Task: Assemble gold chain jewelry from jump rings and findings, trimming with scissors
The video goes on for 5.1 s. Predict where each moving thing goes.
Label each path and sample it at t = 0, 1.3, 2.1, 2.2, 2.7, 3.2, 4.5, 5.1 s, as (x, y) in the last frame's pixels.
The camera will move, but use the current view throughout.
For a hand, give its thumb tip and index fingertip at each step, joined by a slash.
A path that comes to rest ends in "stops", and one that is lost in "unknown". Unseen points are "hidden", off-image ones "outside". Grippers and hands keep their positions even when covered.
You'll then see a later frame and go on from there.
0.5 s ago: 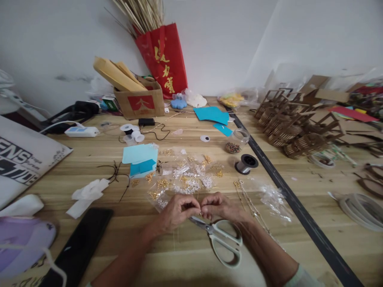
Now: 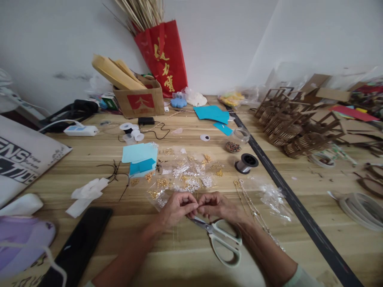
right hand: (198, 211)/(200, 212) (197, 204)/(198, 206) (198, 208)/(194, 209) (198, 209)/(194, 210) (200, 204)/(196, 206) stops

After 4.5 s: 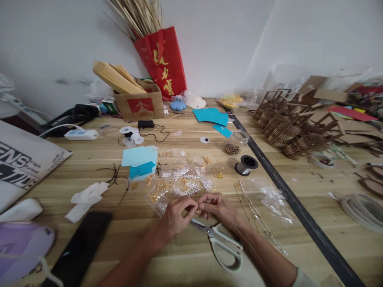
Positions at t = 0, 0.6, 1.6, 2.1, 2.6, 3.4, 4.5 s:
left hand: (194, 207)/(196, 214) (196, 208)/(198, 215) (196, 205)/(197, 211) (193, 202)/(194, 208) (194, 202)/(194, 207) (198, 204)/(198, 207) (192, 196)/(191, 198)

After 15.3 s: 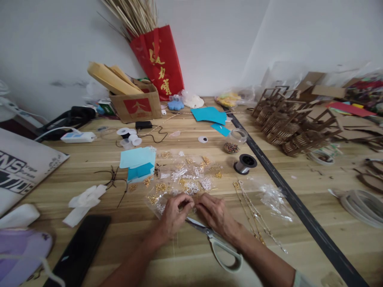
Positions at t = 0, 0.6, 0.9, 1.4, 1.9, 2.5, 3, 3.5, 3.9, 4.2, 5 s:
left hand: (193, 203)/(193, 208) (193, 204)/(194, 206) (192, 204)/(194, 206) (192, 203)/(193, 206) (194, 205)/(193, 208) (192, 205)/(192, 209) (193, 205)/(192, 207) (191, 206)/(191, 209) (193, 204)/(190, 208) (193, 202)/(189, 205) (193, 199)/(188, 202)
right hand: (198, 206)/(195, 211) (199, 203)/(197, 207) (198, 202)/(198, 207) (198, 199)/(199, 205) (197, 201)/(198, 205) (200, 204)/(194, 207) (197, 203)/(195, 208) (197, 208)/(191, 210) (197, 204)/(197, 208) (200, 203)/(198, 199) (209, 191)/(210, 180)

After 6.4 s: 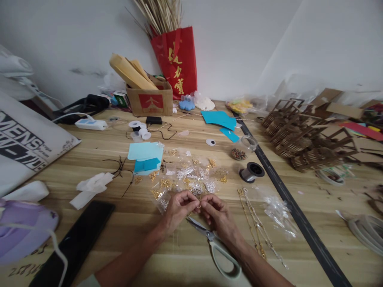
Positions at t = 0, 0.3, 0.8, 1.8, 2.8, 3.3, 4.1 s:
left hand: (201, 202)/(198, 205) (198, 204)/(196, 209) (194, 208)/(195, 211) (195, 206)/(197, 211) stops

